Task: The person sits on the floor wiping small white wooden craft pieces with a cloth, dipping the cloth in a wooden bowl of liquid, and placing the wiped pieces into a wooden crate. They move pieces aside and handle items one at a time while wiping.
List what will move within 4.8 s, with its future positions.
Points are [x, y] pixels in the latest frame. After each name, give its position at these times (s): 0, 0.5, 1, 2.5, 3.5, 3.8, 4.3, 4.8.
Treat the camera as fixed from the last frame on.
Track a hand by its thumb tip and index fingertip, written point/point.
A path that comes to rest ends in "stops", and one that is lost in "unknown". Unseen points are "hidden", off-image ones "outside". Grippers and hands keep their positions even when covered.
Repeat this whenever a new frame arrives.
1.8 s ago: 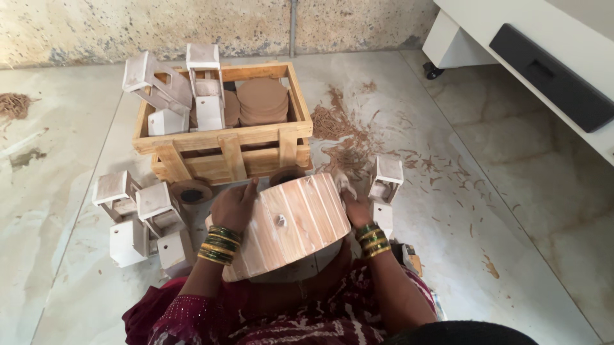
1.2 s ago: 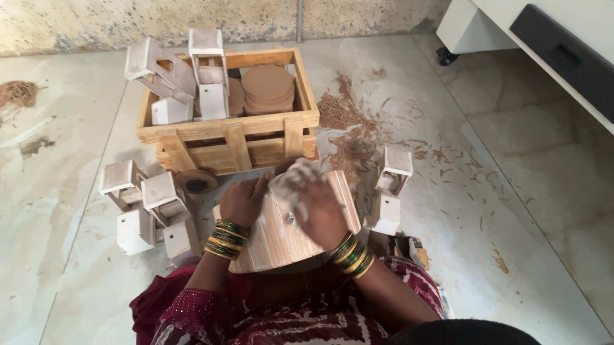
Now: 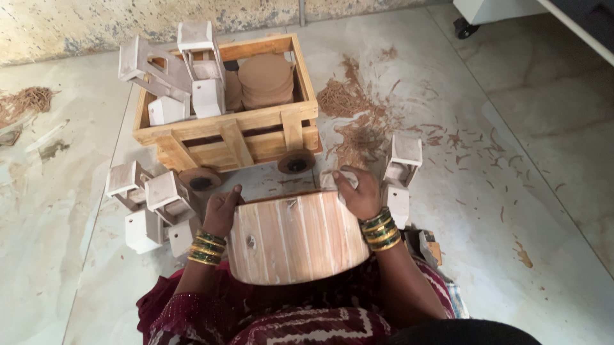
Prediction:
round slatted wooden tub: [296, 236] [287, 215] [284, 207] [271, 206] [282, 223] [295, 221] [285, 202] [282, 204]
crumpled off-white cloth: [338, 180] [309, 170] [340, 164] [328, 187] [350, 192] [356, 192] [351, 175] [357, 172]
left hand: [238, 187]/[242, 208] [280, 182]/[268, 175] [255, 175]/[252, 173] [254, 175]/[250, 172] [288, 182]/[273, 185] [297, 183]/[283, 185] [277, 184]/[255, 169] [271, 180]/[259, 169]
right hand: [335, 177]/[344, 169] [306, 176]/[310, 162] [339, 171]/[341, 160] [325, 203]/[328, 190] [346, 188]/[340, 183] [356, 179]/[356, 180] [348, 178]/[349, 172] [357, 177]/[355, 172]

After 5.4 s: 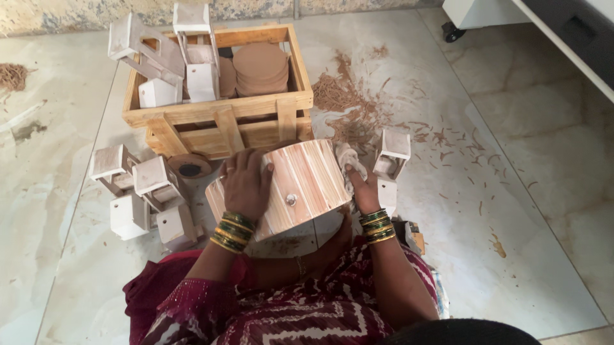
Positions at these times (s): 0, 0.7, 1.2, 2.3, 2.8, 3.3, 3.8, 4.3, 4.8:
round slatted wooden tub: [282, 189] [277, 193] [276, 190] [277, 190] [273, 198] [277, 181] [271, 180] [272, 185] [278, 193]
crumpled off-white cloth: [349, 163] [279, 162] [347, 167] [341, 197] [331, 198] [339, 180] [335, 176] [336, 179] [313, 179]
left hand: [271, 165]/[262, 150] [262, 180]/[264, 149] [250, 171]/[247, 155] [245, 163]/[242, 151] [269, 147]/[257, 145] [265, 144]/[253, 129] [259, 153]/[240, 139] [258, 157]/[239, 141] [272, 172]/[256, 153]
right hand: [350, 168]/[348, 164] [274, 194]/[268, 168] [346, 169]/[345, 166] [344, 177]/[336, 180] [340, 176]/[331, 179] [333, 176]/[337, 168] [310, 191]/[338, 165] [332, 181]/[335, 173] [309, 191]/[306, 183]

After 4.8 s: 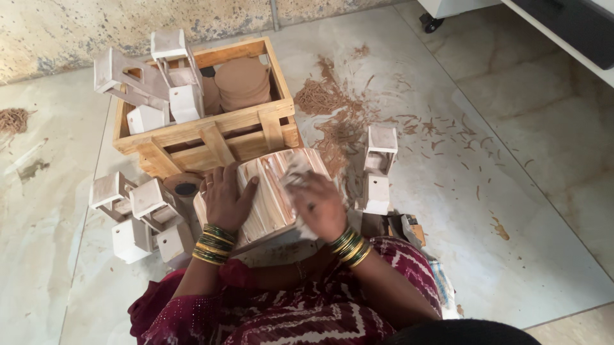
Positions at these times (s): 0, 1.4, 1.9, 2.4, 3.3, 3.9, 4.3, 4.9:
round slatted wooden tub: [264, 199] [269, 210] [271, 219] [281, 205] [272, 211] [260, 215] [271, 225] [269, 210]
crumpled off-white cloth: [296, 182] [342, 192] [343, 190] [336, 162] [332, 170] [309, 179] [273, 189] [335, 188]
left hand: [256, 180]/[238, 163] [250, 190]/[238, 174] [300, 174]/[279, 187] [278, 164]/[273, 167] [264, 167]/[260, 185] [253, 171]/[252, 187] [260, 184]/[263, 187] [236, 172]/[233, 182]
right hand: [294, 194]/[290, 186] [334, 170]/[327, 160] [337, 168]/[329, 160] [336, 154]/[335, 136] [333, 166]/[332, 153] [310, 192]/[310, 182] [277, 194]/[271, 178] [332, 173]/[327, 168]

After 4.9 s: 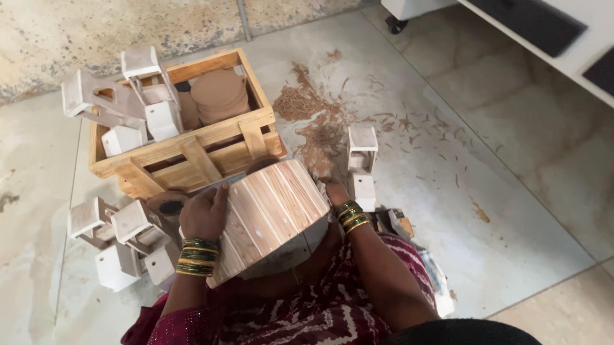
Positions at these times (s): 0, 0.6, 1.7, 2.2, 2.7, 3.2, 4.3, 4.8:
round slatted wooden tub: [261, 218] [265, 210] [272, 216] [280, 209] [272, 219] [254, 204] [254, 200] [261, 202]
crumpled off-white cloth: [323, 190] [261, 176] [322, 191] [323, 173] [301, 162] [308, 180] [256, 260] [313, 201]
left hand: [225, 184]/[222, 195] [243, 171]/[240, 176] [273, 172]/[254, 180] [267, 173]/[258, 180] [262, 181]/[247, 189] [243, 164]/[232, 175] [223, 153]/[215, 172] [239, 159]/[224, 169]
right hand: [319, 176]/[314, 171] [272, 194]/[263, 180] [318, 177]/[314, 171] [319, 167]/[321, 152] [310, 167]/[306, 156] [313, 178]/[310, 169] [263, 244]/[266, 232] [322, 179]/[321, 172]

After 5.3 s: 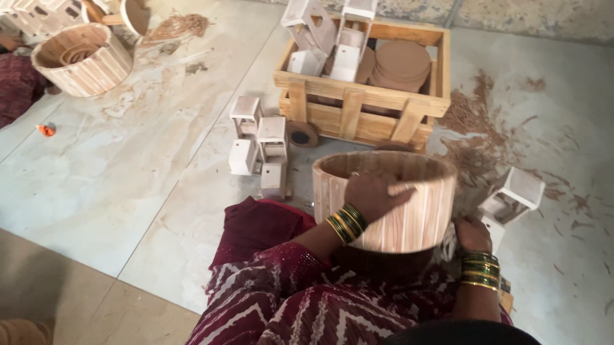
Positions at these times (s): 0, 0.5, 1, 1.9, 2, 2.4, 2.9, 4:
round slatted wooden tub: [386, 199] [379, 195] [374, 203] [367, 220] [369, 222] [357, 213] [353, 212] [351, 200]
crumpled off-white cloth: [448, 244] [443, 244] [449, 251] outside outside outside outside [427, 312]
left hand: [412, 194]/[392, 187] [395, 240]/[385, 216] [389, 245]/[376, 233] [388, 257]/[371, 243] [393, 260]/[379, 243] [359, 272]/[349, 249] [353, 296]/[374, 279] [302, 188]/[292, 174]
right hand: [454, 214]/[460, 213] [450, 214]/[459, 214] [465, 232]/[460, 227] outside/[463, 322] outside/[451, 320] outside outside/[460, 328] [438, 298]/[443, 291]

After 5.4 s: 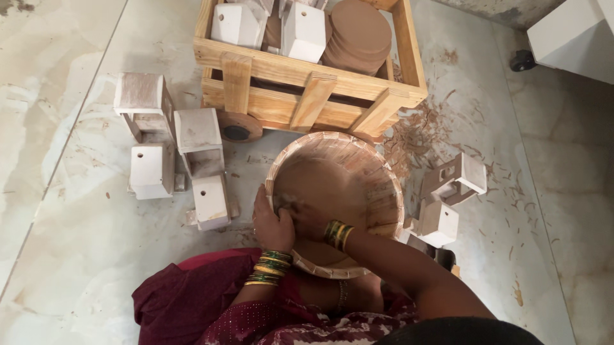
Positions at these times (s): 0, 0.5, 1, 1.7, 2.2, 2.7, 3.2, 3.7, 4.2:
crumpled off-white cloth: [286, 204] [313, 166] [350, 229] [335, 195] [341, 189] [346, 184] [303, 171] [329, 247] [334, 174]
right hand: [290, 233]/[278, 218] [310, 172]/[312, 162] [335, 228]/[345, 228] [326, 198]/[337, 193] [293, 238]/[289, 227] [333, 201]/[347, 171] [294, 182]/[299, 160] [340, 260]/[332, 260] [329, 186]/[325, 171]

